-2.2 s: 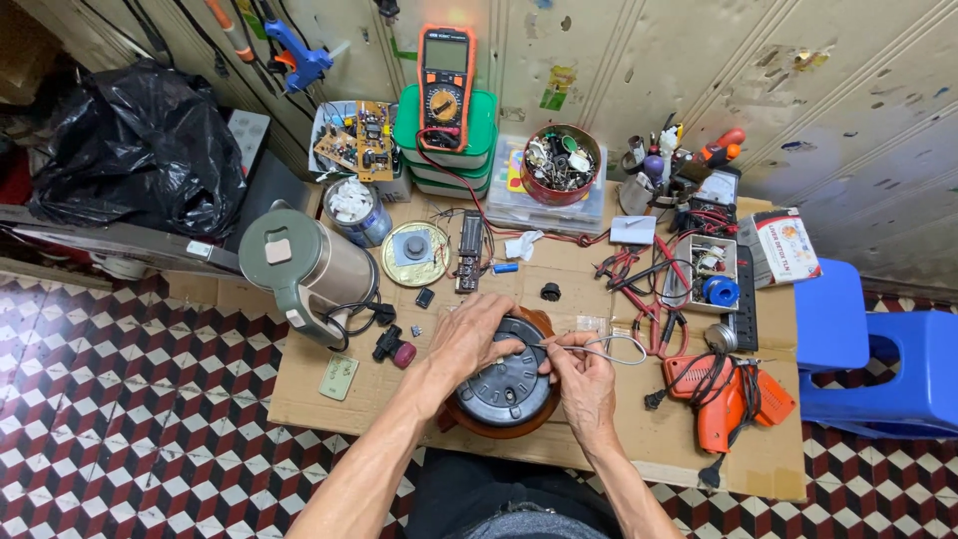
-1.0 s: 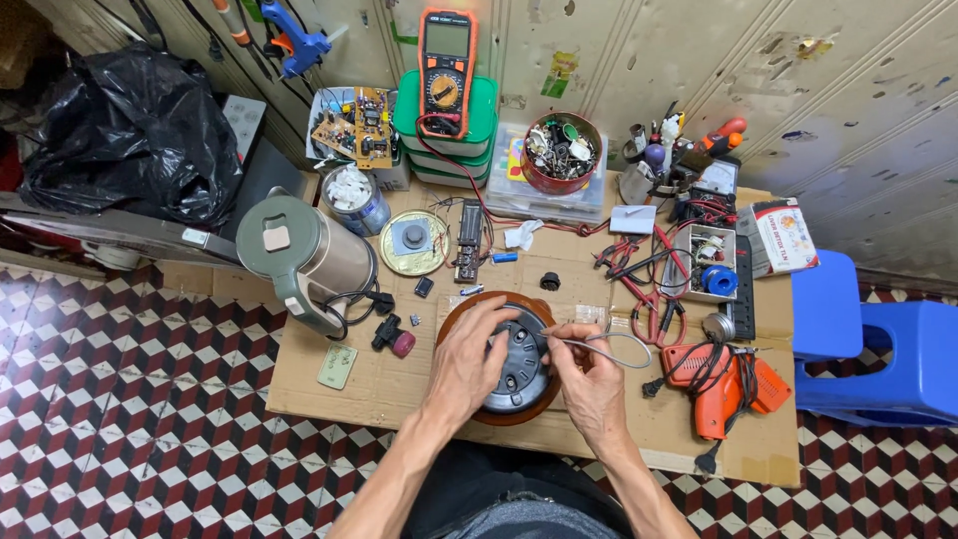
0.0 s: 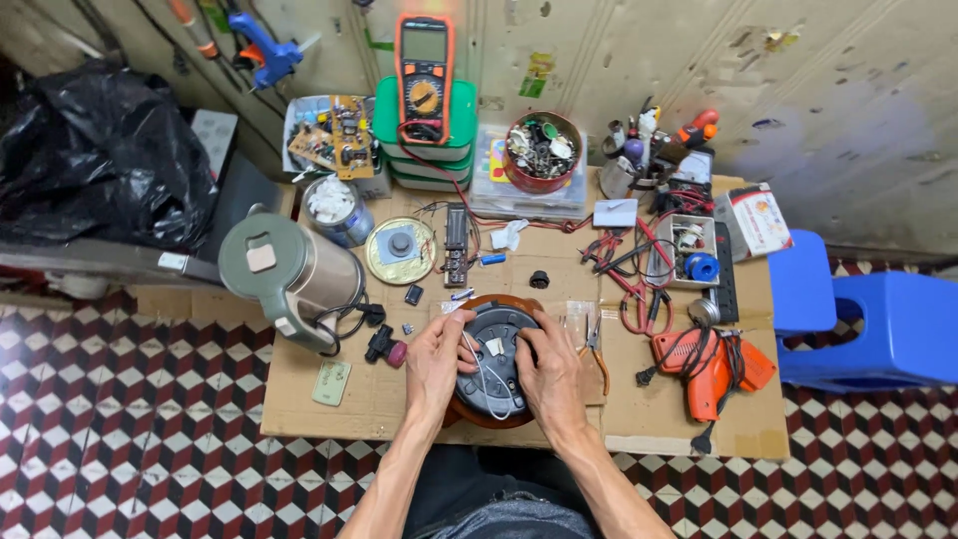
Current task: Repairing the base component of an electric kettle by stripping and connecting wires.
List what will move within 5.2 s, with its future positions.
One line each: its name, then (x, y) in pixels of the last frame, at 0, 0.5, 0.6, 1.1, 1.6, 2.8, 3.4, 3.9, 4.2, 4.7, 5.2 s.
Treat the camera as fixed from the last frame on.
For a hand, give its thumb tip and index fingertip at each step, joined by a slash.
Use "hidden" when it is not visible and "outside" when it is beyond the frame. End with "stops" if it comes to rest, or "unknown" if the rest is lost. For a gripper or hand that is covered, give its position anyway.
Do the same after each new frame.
looped grey wire: (488, 380) (507, 358) (511, 353) (569, 428) (556, 420) (544, 420) (549, 415) (561, 408) (566, 405) stops
left hand: (457, 316)/(474, 317) (457, 299)/(474, 307) (465, 296)/(483, 306) (492, 347)/(500, 355) (502, 385)/(506, 308) (499, 375)/(505, 307) stops
right hand: (521, 344)/(524, 330) (537, 344)/(544, 337) (536, 365)/(553, 341) (531, 390)/(531, 377) (527, 398)/(532, 388) (518, 390)/(520, 382) (521, 393)/(523, 386) (524, 390)/(526, 384) stops

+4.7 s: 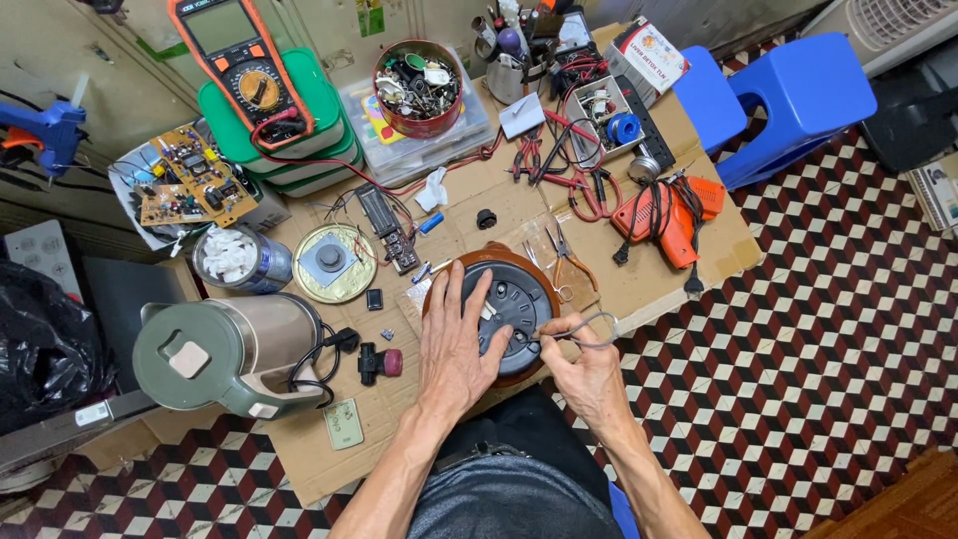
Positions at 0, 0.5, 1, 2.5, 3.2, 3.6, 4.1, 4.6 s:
looped grey wire: (587, 331) (593, 327) (580, 341) (569, 281) (568, 273) (572, 272) (573, 280) (568, 273)
right hand: (543, 339)/(541, 334) (546, 334)/(542, 330) (545, 346)/(546, 337) (535, 317)/(532, 317) (538, 315)/(538, 313) stops

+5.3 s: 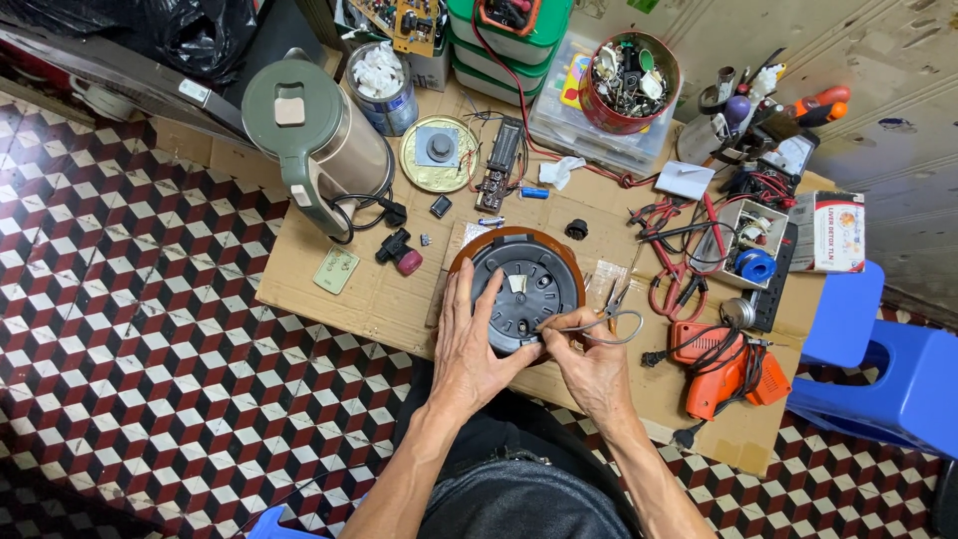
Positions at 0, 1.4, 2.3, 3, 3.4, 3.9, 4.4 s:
looped grey wire: (605, 326) (606, 323) (610, 328) (595, 333) (585, 351) (596, 332) (589, 325)

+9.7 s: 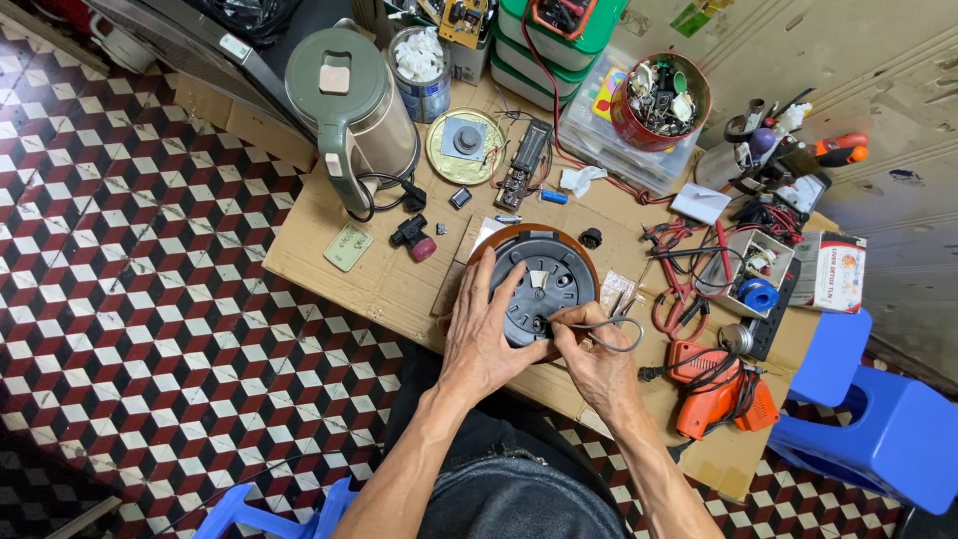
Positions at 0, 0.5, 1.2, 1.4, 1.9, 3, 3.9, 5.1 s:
looped grey wire: (608, 331) (603, 330) (652, 315) (638, 319) (647, 307) (637, 323) stops
left hand: (547, 349)/(519, 263) (546, 350)/(521, 264) (556, 330)/(519, 249) (561, 301)/(547, 237) (564, 299)/(553, 227) (563, 288)/(575, 227) (559, 285)/(575, 235) (559, 284)/(575, 237)
right hand: (559, 327)/(558, 324) (561, 329)/(563, 328) (598, 295)/(598, 293) (593, 295)/(594, 294) stops

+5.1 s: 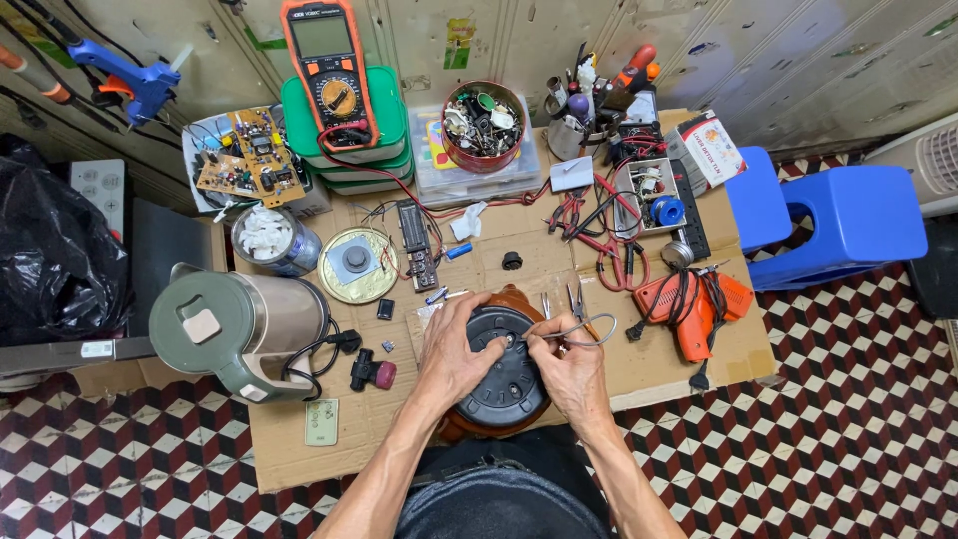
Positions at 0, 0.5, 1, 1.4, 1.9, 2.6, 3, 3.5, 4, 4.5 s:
looped grey wire: (579, 332) (573, 332) (576, 331) (568, 334) (557, 346) (559, 350) (567, 323) stops
left hand: (501, 344)/(485, 295) (503, 344)/(488, 295) (502, 343)/(487, 296) (501, 343)/(485, 296) (502, 344)/(485, 295) (487, 326)/(484, 298) stops

